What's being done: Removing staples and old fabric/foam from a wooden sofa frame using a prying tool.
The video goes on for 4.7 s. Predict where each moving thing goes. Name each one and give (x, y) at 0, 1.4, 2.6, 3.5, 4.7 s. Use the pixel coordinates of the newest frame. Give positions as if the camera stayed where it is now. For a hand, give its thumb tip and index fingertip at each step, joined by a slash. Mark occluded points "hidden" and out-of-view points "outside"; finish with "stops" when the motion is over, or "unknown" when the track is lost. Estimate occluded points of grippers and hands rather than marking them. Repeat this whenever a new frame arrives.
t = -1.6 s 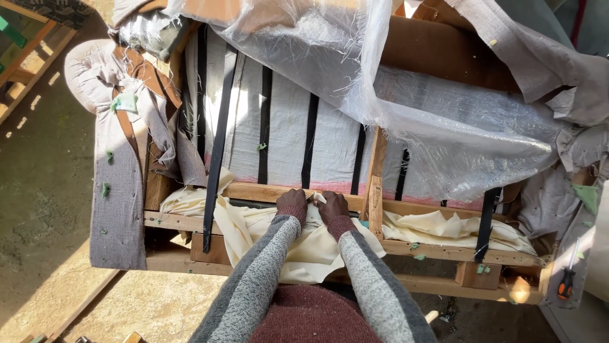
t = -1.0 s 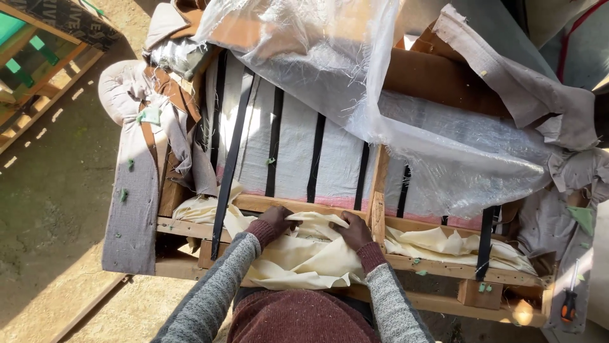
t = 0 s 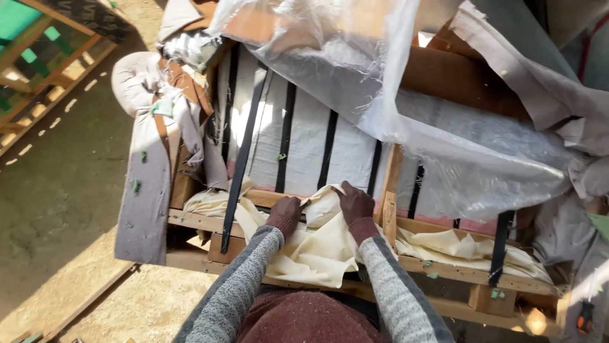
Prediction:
cream lining cloth: (312, 240) (295, 245) (290, 244) (290, 233) (275, 226)
left hand: (296, 208)/(293, 208) (285, 204)/(282, 208) (272, 213)/(270, 210) (266, 202)/(263, 192) (242, 228)/(239, 238)
right hand: (327, 187)/(337, 190) (298, 228)/(297, 236) (284, 215)/(283, 215) (307, 197)/(304, 196) (246, 279)/(245, 256)

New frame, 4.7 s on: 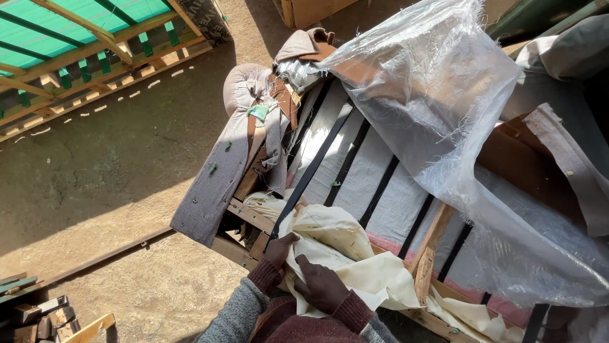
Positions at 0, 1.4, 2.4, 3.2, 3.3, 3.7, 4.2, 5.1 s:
cream lining cloth: (331, 246) (324, 231) (314, 232) (319, 230) (322, 230) (315, 227) (309, 227) (312, 231)
left hand: (299, 237)/(294, 245) (352, 267)/(346, 249) (343, 253)/(343, 249) (375, 263)/(382, 225) (384, 277)/(391, 246) (383, 276)/(378, 271) (374, 264)/(370, 256) (386, 274)/(388, 274)
right hand: (295, 284)/(298, 263) (361, 252)/(366, 257) (362, 255)/(362, 264) (381, 276)/(386, 276) (384, 281)/(385, 278) (384, 269)/(386, 282) (383, 262)/(380, 268) (428, 289)/(429, 284)

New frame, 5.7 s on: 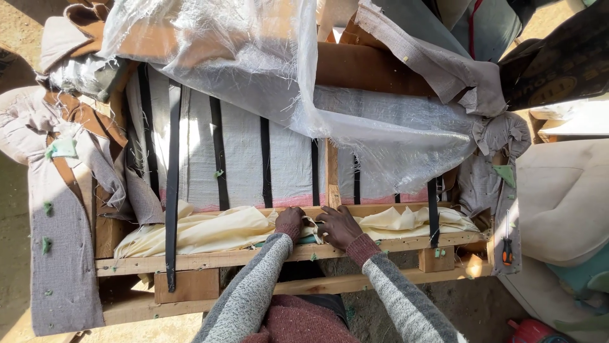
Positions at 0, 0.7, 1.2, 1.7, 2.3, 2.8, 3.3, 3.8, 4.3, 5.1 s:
cream lining cloth: (219, 231) (214, 232) (215, 230) (215, 228) (216, 229) (217, 230) (216, 229) (225, 232) (220, 227) (267, 207)
left hand: (301, 218)/(304, 217) (304, 212)/(301, 211) (322, 235)/(319, 226) (311, 219)/(309, 217) (323, 230)/(329, 226) (326, 239)/(332, 235) (327, 242)/(328, 239) (325, 249)/(325, 243) (322, 256)/(320, 235) (270, 192)/(266, 176)
right hand: (325, 236)/(321, 236) (314, 193)/(315, 198) (340, 213)/(343, 215) (342, 210)/(345, 218) (344, 211)/(345, 222) (344, 209)/(345, 219) (345, 210)/(345, 220) (345, 212)/(346, 222) (345, 211)/(346, 223) (344, 215)/(341, 218)

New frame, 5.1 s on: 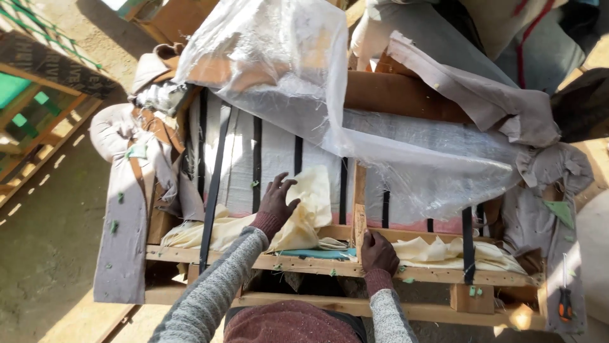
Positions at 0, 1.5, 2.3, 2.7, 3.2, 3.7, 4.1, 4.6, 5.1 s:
cream lining cloth: (293, 217) (289, 219) (288, 214) (288, 208) (280, 216) (280, 216) (279, 216) (279, 212) (274, 210)
left hand: (297, 203)/(294, 188) (258, 249)/(253, 242) (256, 231)/(246, 231) (251, 229)/(249, 223) (203, 250)/(203, 238) (213, 243)/(210, 240) (206, 239)/(205, 240) (206, 232)/(201, 232) (198, 245)/(193, 242)
right hand: (367, 232)/(366, 237) (249, 250)/(267, 248) (249, 234)/(258, 235) (261, 230)/(268, 230) (217, 253)/(220, 244) (216, 246)/(227, 241) (219, 245)/(232, 241) (227, 226)/(230, 224) (221, 222)/(223, 213)

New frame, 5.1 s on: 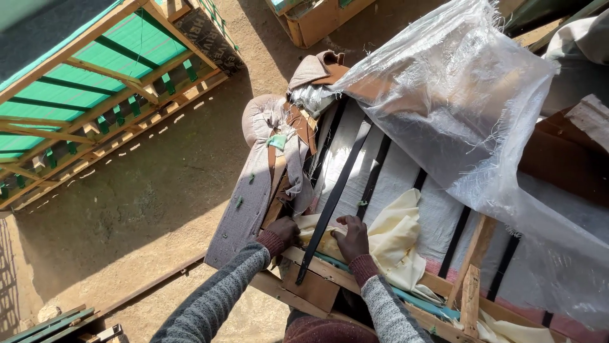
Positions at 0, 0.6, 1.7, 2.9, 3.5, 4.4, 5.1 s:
cream lining cloth: (385, 238) (381, 241) (367, 232) (354, 226) (343, 228) (349, 211) (352, 226)
left hand: (300, 242)/(295, 238) (254, 198)/(239, 191) (248, 196)/(234, 188) stops
right hand: (331, 231)/(336, 222) (282, 227)/(287, 220) (291, 241)/(308, 250) (279, 237)/(288, 239) (336, 255)/(320, 273) (291, 218)/(299, 218) (303, 235)/(307, 246)

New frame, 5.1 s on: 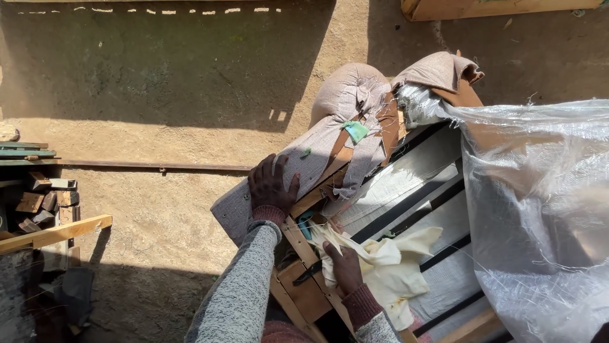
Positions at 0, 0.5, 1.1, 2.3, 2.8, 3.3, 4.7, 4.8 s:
cream lining cloth: (383, 267) (377, 254) (385, 253) (400, 258) (390, 267) (390, 264) (393, 260) (399, 255)
right hand: (326, 244)/(323, 256) (333, 243)/(340, 248) (299, 252)/(308, 237) (332, 208)/(343, 206) (304, 231)/(303, 233) (310, 213)/(316, 217) (303, 226)/(300, 222) (324, 223)/(322, 225)

